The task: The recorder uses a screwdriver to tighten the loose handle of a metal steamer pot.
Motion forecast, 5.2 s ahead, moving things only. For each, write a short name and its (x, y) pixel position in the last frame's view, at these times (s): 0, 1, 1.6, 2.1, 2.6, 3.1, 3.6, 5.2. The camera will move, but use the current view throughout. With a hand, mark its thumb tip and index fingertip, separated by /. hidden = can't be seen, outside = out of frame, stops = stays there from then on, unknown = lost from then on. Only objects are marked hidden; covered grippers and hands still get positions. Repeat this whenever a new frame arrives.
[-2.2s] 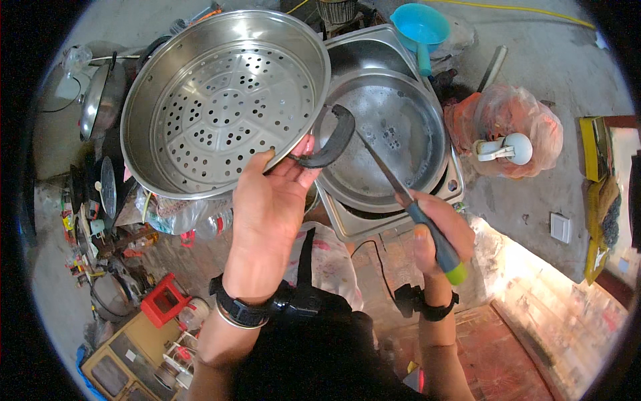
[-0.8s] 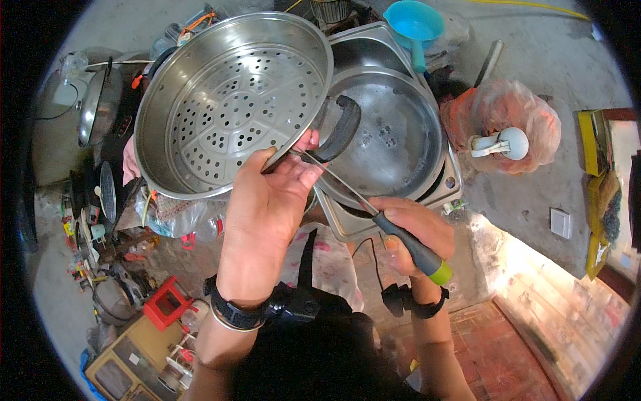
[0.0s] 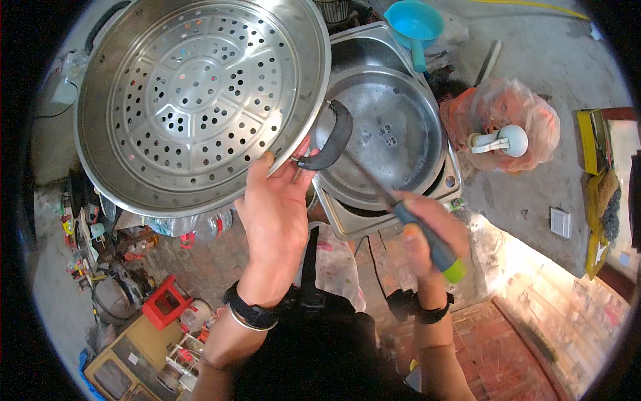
perforated metal steamer pot: (204, 98) (197, 92) (228, 114) (236, 118) (250, 119) (248, 113) (251, 115) (212, 143)
knife with gray and green handle: (403, 213) (377, 231) (427, 211) (417, 236) (411, 212) (435, 214) (419, 235) (292, 133)
left hand: (263, 148)/(278, 132) (273, 149)/(267, 125) (270, 149)/(292, 133) (271, 148)/(290, 131) (274, 148)/(296, 128) (283, 146)/(302, 127) (287, 149)/(308, 132) (210, 181)/(272, 186)
right hand: (402, 223)/(407, 201) (378, 235)/(384, 213) (458, 236)/(446, 207) (455, 252)/(434, 224) (445, 222)/(427, 202) (459, 226)/(447, 205) (443, 246)/(433, 221) (243, 135)/(258, 111)

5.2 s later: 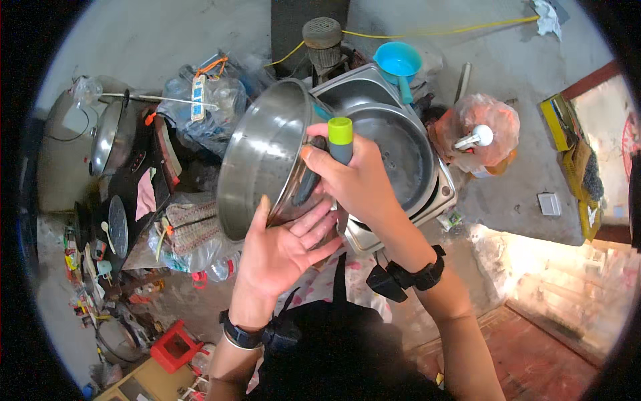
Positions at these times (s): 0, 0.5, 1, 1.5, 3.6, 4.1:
perforated metal steamer pot: (272, 158) (256, 241) (248, 220) (249, 208) (336, 155) (341, 155)
knife with gray and green handle: (340, 148) (274, 178) (352, 183) (273, 254) (405, 256) (433, 235)
left hand: (266, 191)/(318, 194) (256, 229)/(245, 202) (225, 229)/(222, 219) (241, 242)/(236, 236) (337, 218)/(351, 200) (348, 216)/(360, 202)
right hand: (307, 149)/(310, 135) (241, 175)/(246, 165) (418, 146)/(363, 155) (268, 262)/(258, 240) (396, 250)/(400, 234) (415, 227)/(423, 214)

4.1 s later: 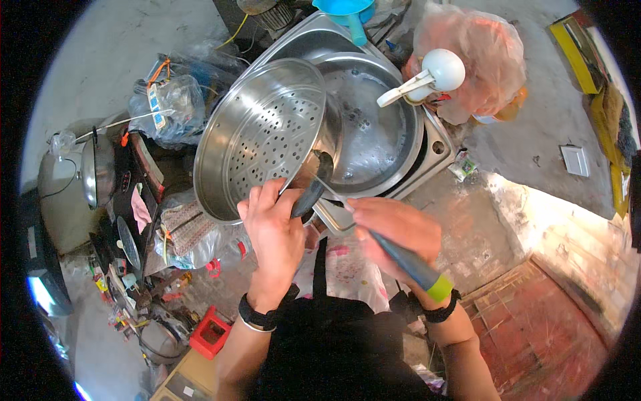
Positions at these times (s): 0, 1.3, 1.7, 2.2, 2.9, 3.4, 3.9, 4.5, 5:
perforated metal steamer pot: (264, 140) (260, 120) (260, 129) (264, 134) (264, 136) stops
knife with gray and green handle: (381, 241) (370, 230) (376, 242) (376, 252) (384, 249) (386, 267) (387, 248) (402, 211) (393, 195)
left hand: (288, 211)/(298, 192) (287, 183)/(287, 160) (298, 196)/(301, 173) (301, 203)/(307, 177) (301, 207)/(308, 179) (301, 208)/(307, 185) (301, 212)/(306, 192) (296, 215)/(295, 200) unknown
right hand: (358, 227)/(359, 213) (348, 200)/(345, 178) (348, 217)/(339, 199) (357, 232)/(346, 203) (362, 236)/(351, 201) (367, 248)/(353, 216) (365, 231)/(358, 219) (386, 210)/(381, 194) (384, 195)/(380, 189)

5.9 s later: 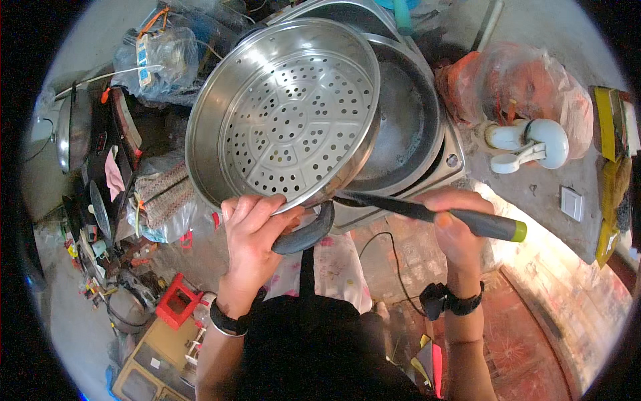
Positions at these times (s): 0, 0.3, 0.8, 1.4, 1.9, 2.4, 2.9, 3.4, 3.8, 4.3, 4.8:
knife with gray and green handle: (436, 215) (409, 223) (384, 203) (377, 210) (369, 221) (365, 219) (364, 204) (362, 214) (363, 202) (361, 214) (380, 194)
left hand: (289, 227)/(294, 210) (289, 219)/(292, 205) (284, 195)/(291, 188) (298, 207)/(306, 200) (292, 207)/(298, 199) stops
right hand: (425, 221)/(417, 206) (398, 226)/(390, 209) (370, 207)/(372, 188) (364, 209)/(360, 197) (357, 216)/(349, 203) (350, 213)/(342, 204) (352, 203)/(347, 191) (347, 218)/(341, 205) (348, 203)/(345, 190) (348, 216)/(344, 205) (369, 194)/(364, 183)

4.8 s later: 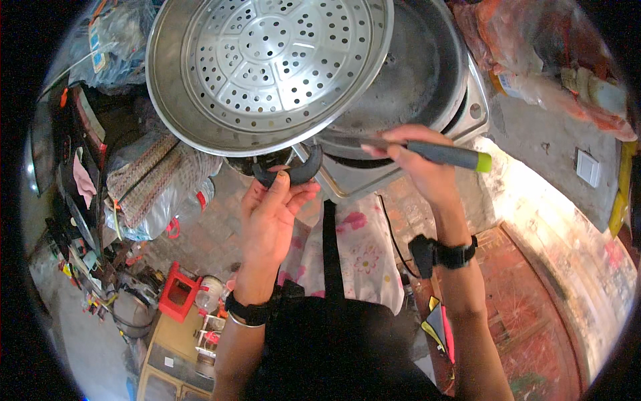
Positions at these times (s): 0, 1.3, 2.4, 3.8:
knife with gray and green handle: (406, 147) (400, 142) (380, 147) (358, 222)
left hand: (281, 175)/(287, 167) (310, 167)/(313, 160) (305, 168)/(309, 158) (278, 157)/(296, 155)
right hand: (391, 148)/(383, 134) (383, 151)/(376, 133) (353, 157)/(349, 141) (330, 203)/(327, 181)

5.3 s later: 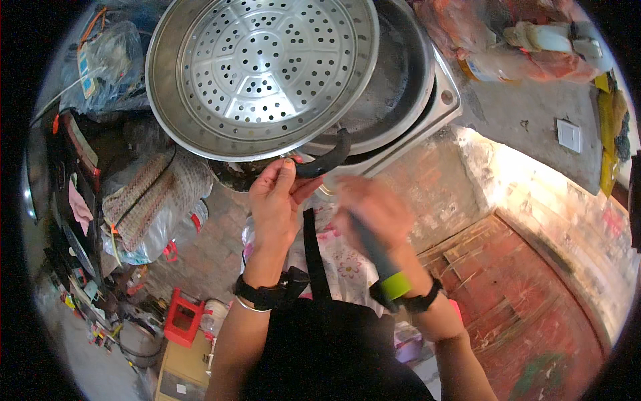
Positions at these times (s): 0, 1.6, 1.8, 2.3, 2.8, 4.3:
perforated metal steamer pot: (261, 60) (269, 57) (270, 56) (269, 44) stops
knife with gray and green handle: (363, 233) (383, 232) (388, 225) (379, 217) (377, 222) (349, 223)
left hand: (287, 159)/(300, 159) (286, 158)/(297, 158) (284, 158)/(295, 158) (280, 142)/(290, 141) (281, 139)/(292, 141) (288, 140)/(300, 141)
right hand: (338, 209)/(340, 192) (354, 207)/(358, 198) (361, 210)/(375, 192) (349, 200)/(363, 180) (347, 204)/(356, 183) (333, 194)/(332, 177)

